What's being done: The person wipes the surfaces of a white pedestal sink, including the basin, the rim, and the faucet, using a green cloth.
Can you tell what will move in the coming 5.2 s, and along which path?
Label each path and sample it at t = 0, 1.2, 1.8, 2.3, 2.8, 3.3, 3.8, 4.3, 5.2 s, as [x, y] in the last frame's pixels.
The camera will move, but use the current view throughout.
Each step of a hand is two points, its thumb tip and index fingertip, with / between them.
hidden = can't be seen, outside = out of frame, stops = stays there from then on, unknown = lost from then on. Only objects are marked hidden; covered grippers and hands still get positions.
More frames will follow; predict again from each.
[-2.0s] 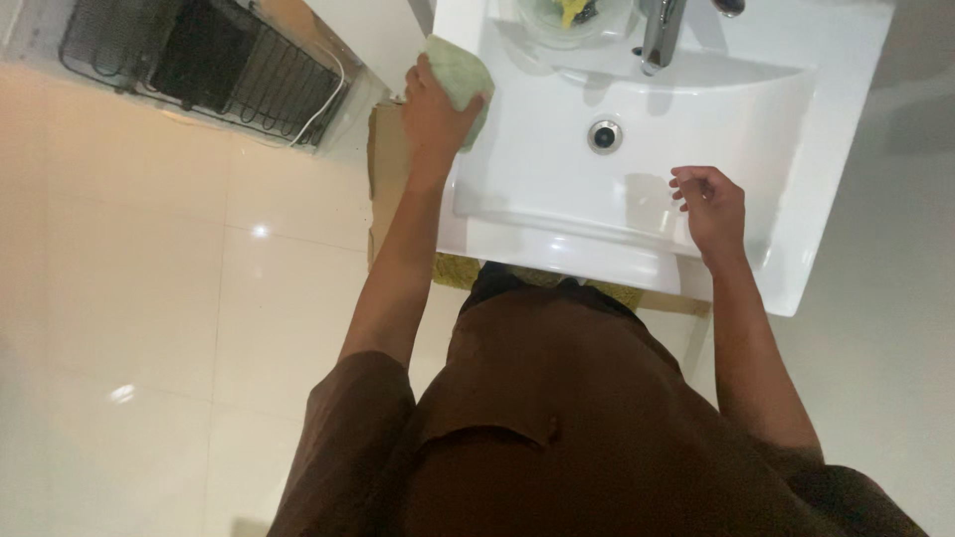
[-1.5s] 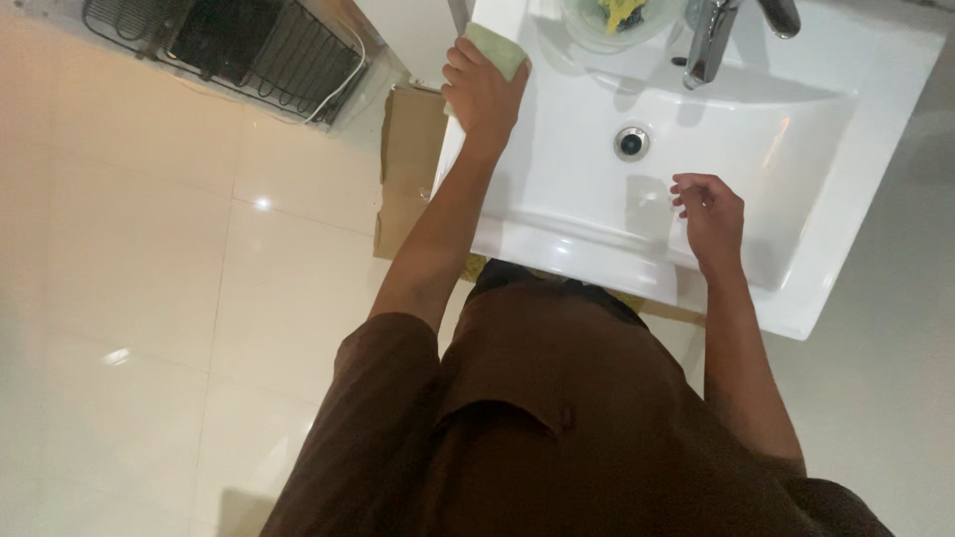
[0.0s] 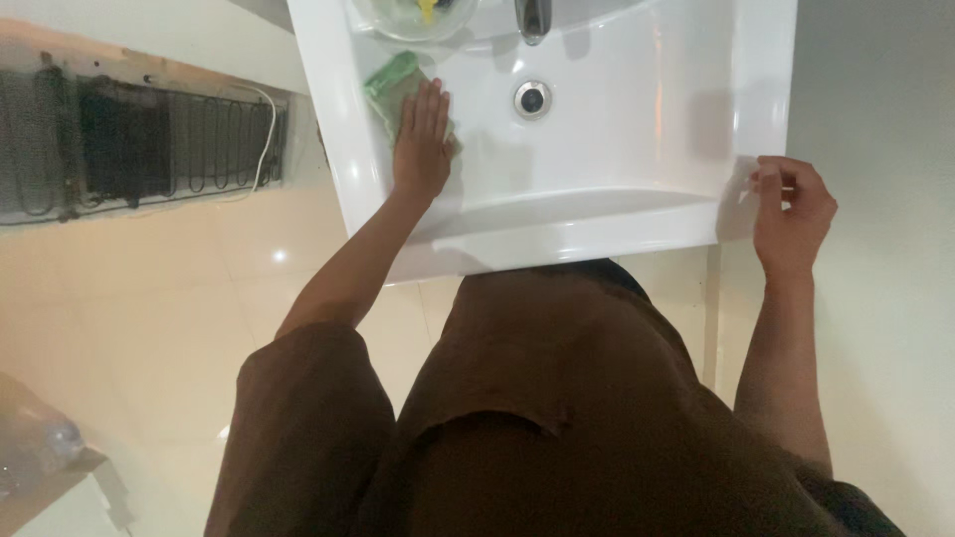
green cleaning cloth: [403, 97] [521, 80] [594, 65] [558, 75] [502, 89] [566, 98] [526, 78] [564, 119] [519, 115]
left hand: [450, 137]/[442, 91] [569, 112]/[535, 62] [628, 93]/[606, 45] [579, 119]/[571, 70] [517, 131]/[511, 82] [578, 141]/[589, 98] [551, 113]/[549, 68] [566, 161]/[581, 119] [529, 151]/[540, 109]
right hand: [772, 170]/[762, 165] [769, 183]/[762, 183] [786, 198]/[779, 201] [759, 195]/[755, 192] [760, 185]/[756, 184] [688, 149]/[705, 113] [650, 140]/[663, 97] [682, 133]/[689, 102] [657, 127]/[666, 87]

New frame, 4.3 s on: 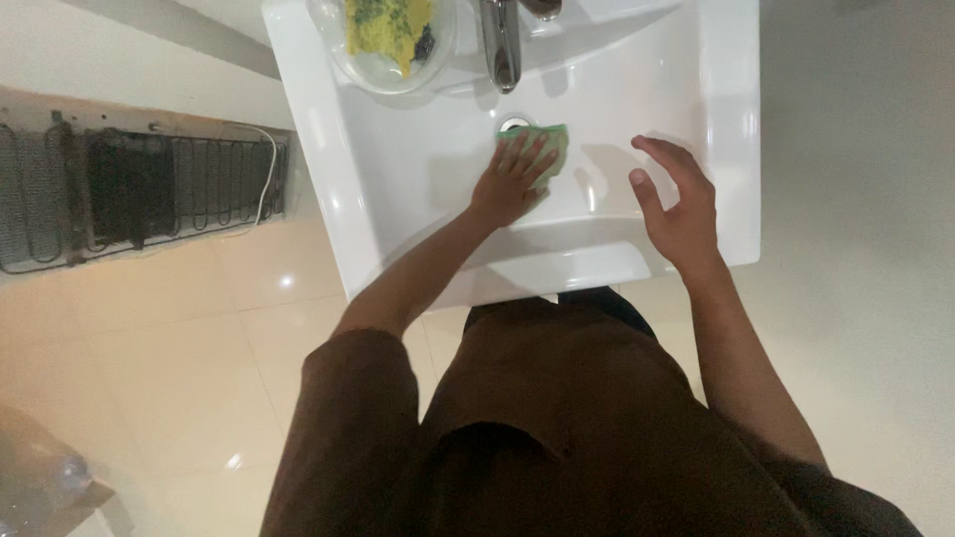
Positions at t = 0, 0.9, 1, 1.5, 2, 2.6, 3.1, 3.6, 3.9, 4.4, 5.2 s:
green cleaning cloth: [534, 152] [490, 153] [506, 152] [521, 122] [479, 135] [530, 168] [615, 107] [676, 80] [699, 40] [642, 8] [536, 14]
left hand: [542, 191]/[550, 151] [505, 185]/[510, 145] [507, 191]/[521, 150] [539, 153]/[540, 115] [497, 170]/[492, 129] [534, 204]/[545, 169] [633, 151]/[633, 102] [681, 130]/[691, 76] [714, 83]/[729, 28] [668, 7]/outside [551, 47]/outside
right hand: [633, 171]/[636, 141] [608, 168]/[610, 131] [606, 167]/[608, 129] [616, 162]/[620, 127] [622, 168]/[624, 133] [645, 166]/[651, 133] [682, 188]/[689, 157] [685, 189]/[691, 155] [689, 185]/[695, 152] [711, 188]/[718, 157] [632, 175]/[633, 143]

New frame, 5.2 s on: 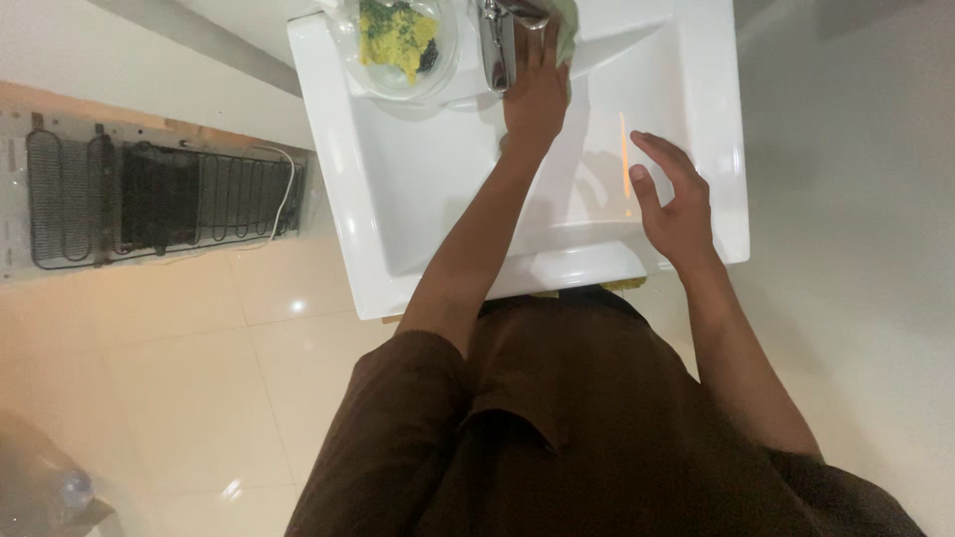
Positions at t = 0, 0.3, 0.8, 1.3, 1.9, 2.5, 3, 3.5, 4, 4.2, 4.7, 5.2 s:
green cleaning cloth: [548, 33] [540, 58] [655, 53] [620, 185] [478, 251] [456, 288] [528, 281] [622, 262] [675, 221] [710, 209] [723, 113] [682, 29]
left hand: [562, 63]/[547, 12] [558, 95]/[547, 44] [678, 86]/[672, 39] [633, 212]/[634, 175] [485, 252]/[470, 262] [453, 330]/[476, 278] [537, 307]/[546, 261] [627, 288]/[638, 245] [696, 284]/[711, 263] [727, 262]/[741, 225] [754, 157]/[763, 96] [720, 64]/[715, 1]
right hand: [633, 168]/[634, 140] [631, 172]/[633, 145] [656, 184]/[657, 156] [656, 178]/[653, 150] [617, 193]/[614, 167] [641, 197]/[638, 173] [637, 203]/[633, 176] [657, 202]/[654, 173] [672, 199]/[668, 168] [674, 193]/[669, 164] [685, 163]/[683, 126] [701, 127]/[706, 90]

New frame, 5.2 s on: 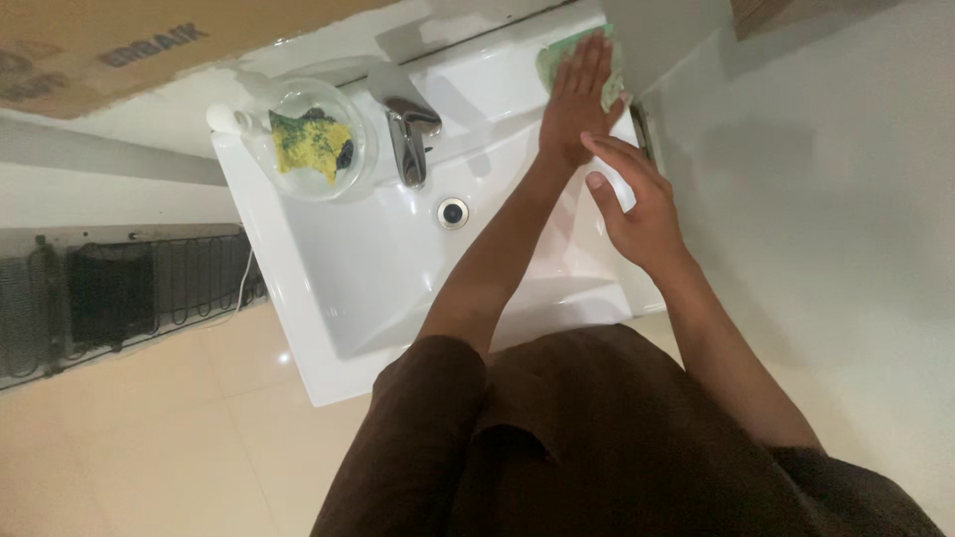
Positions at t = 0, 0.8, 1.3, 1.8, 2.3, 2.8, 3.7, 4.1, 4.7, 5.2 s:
green cleaning cloth: [582, 67] [456, 99] [430, 149] [401, 149] [393, 172] [403, 157] [417, 112] [415, 175] [420, 125] [417, 145]
left hand: [623, 95]/[606, 39] [484, 111]/[447, 77] [382, 153]/[416, 128] [361, 164]/[379, 131] [358, 182]/[375, 148] [365, 144]/[404, 126] [406, 74]/[418, 89] [413, 152]/[432, 170] [402, 84]/[419, 104] [411, 124]/[429, 131]
right hand: [590, 175]/[587, 141] [576, 198]/[570, 168] [540, 212]/[532, 180] [490, 218]/[485, 185] [448, 214]/[443, 183] [445, 210]/[438, 181] [466, 171]/[459, 139] [476, 176]/[471, 139] [472, 192]/[465, 155] [475, 185]/[469, 151]

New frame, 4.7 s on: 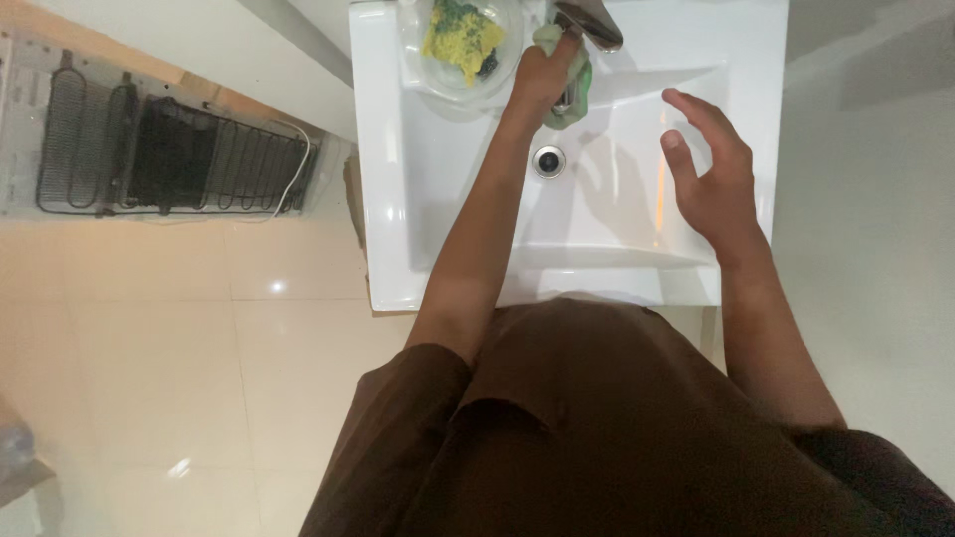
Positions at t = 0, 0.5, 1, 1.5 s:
green cleaning cloth: [566, 78] [560, 95] [556, 74] [549, 118]
left hand: [571, 29]/[569, 57] [566, 72]/[574, 86] [566, 64]/[569, 80] [561, 124]/[542, 104]
right hand: [663, 136]/[665, 99] [668, 130]/[668, 97] [683, 123]/[684, 88] [703, 146]/[704, 114]

